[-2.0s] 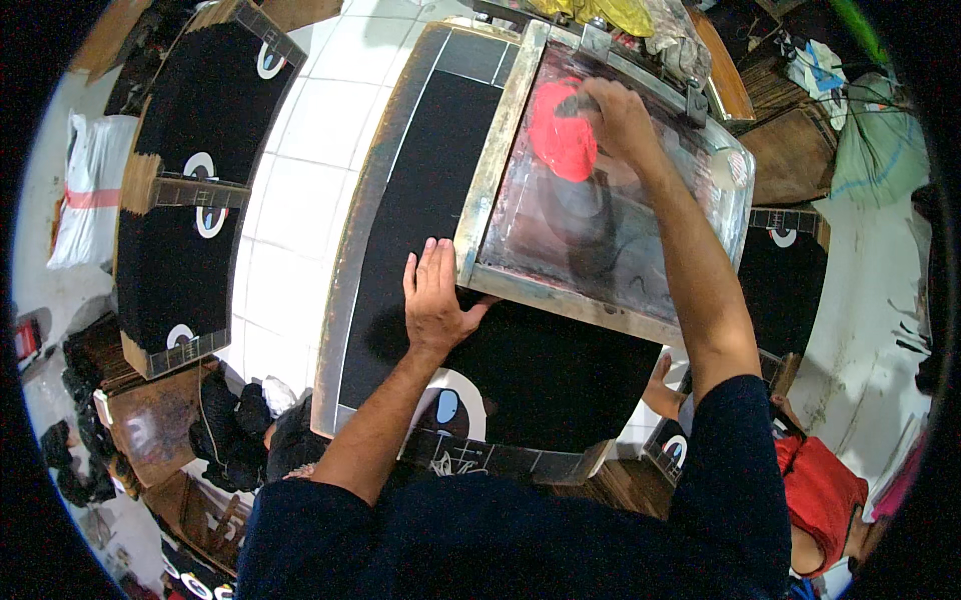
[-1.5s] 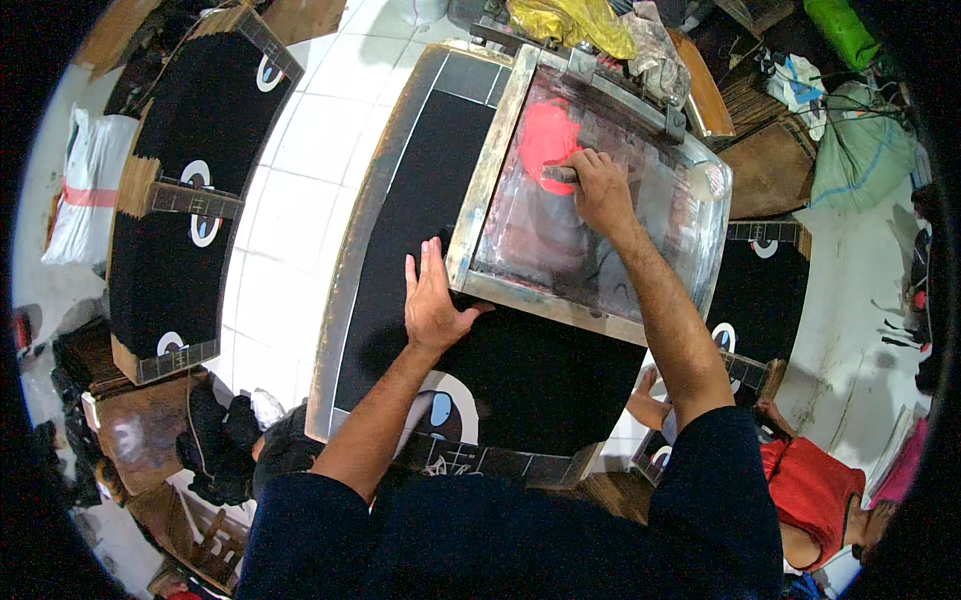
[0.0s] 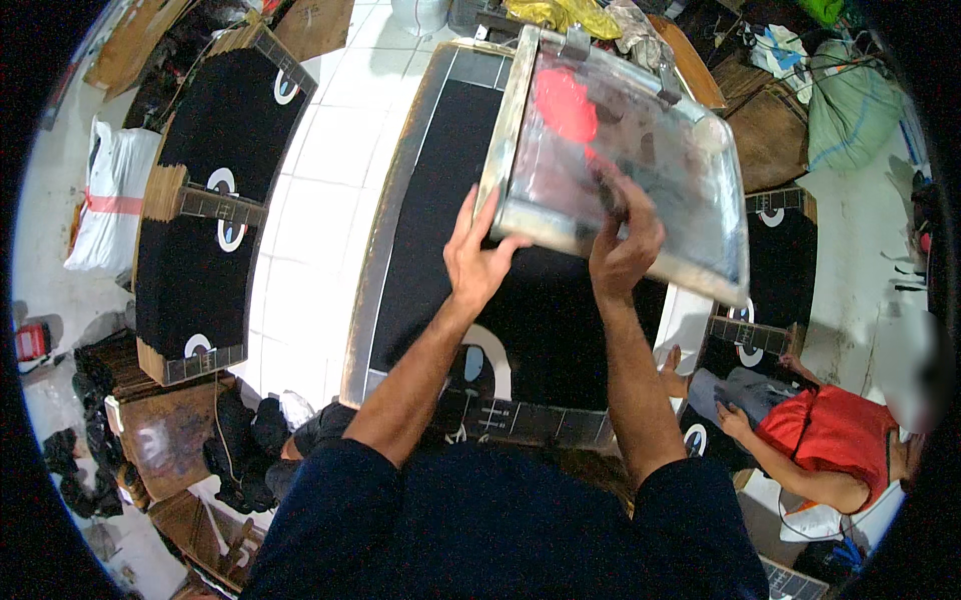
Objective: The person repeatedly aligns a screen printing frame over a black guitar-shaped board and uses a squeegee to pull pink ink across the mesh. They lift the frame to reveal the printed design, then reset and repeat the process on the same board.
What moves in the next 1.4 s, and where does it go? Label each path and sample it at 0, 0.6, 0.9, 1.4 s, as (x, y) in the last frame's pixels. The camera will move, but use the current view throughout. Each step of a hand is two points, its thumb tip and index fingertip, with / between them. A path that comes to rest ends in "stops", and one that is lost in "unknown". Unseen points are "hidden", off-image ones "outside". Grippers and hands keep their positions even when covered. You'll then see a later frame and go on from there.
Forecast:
screen printing frame: (619, 162) (731, 120) (736, 100) (764, 126)
left hand: (526, 235)/(492, 182) (356, 285)/(355, 284) (387, 390)/(390, 388) (373, 393)/(368, 380)
right hand: (611, 196)/(619, 171) outside outside outside

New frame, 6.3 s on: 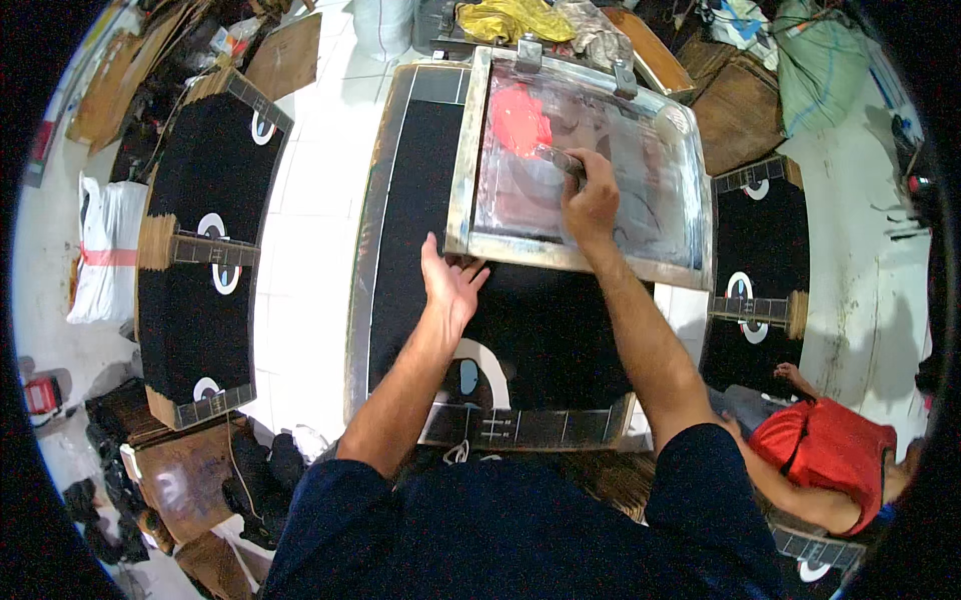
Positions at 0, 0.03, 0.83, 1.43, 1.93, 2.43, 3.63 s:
screen printing frame: (583, 165) (582, 163) (563, 151) (564, 148) (555, 149) (562, 155) (618, 20)
small squeegee: (562, 159) (563, 153) (519, 94) (533, 128) (524, 94) (545, 148) outside
left hand: (432, 220)/(461, 231) (434, 231)/(458, 244) (486, 269)/(447, 215) (483, 256)/(449, 212) (487, 265)/(455, 218) (491, 258)/(452, 215) (408, 386)/(400, 378)
right hand: (565, 159)/(573, 144) (561, 156)/(568, 142) (528, 103)/(521, 86) (545, 130)/(536, 117) (528, 102)/(523, 81) (557, 158)/(547, 135) outside

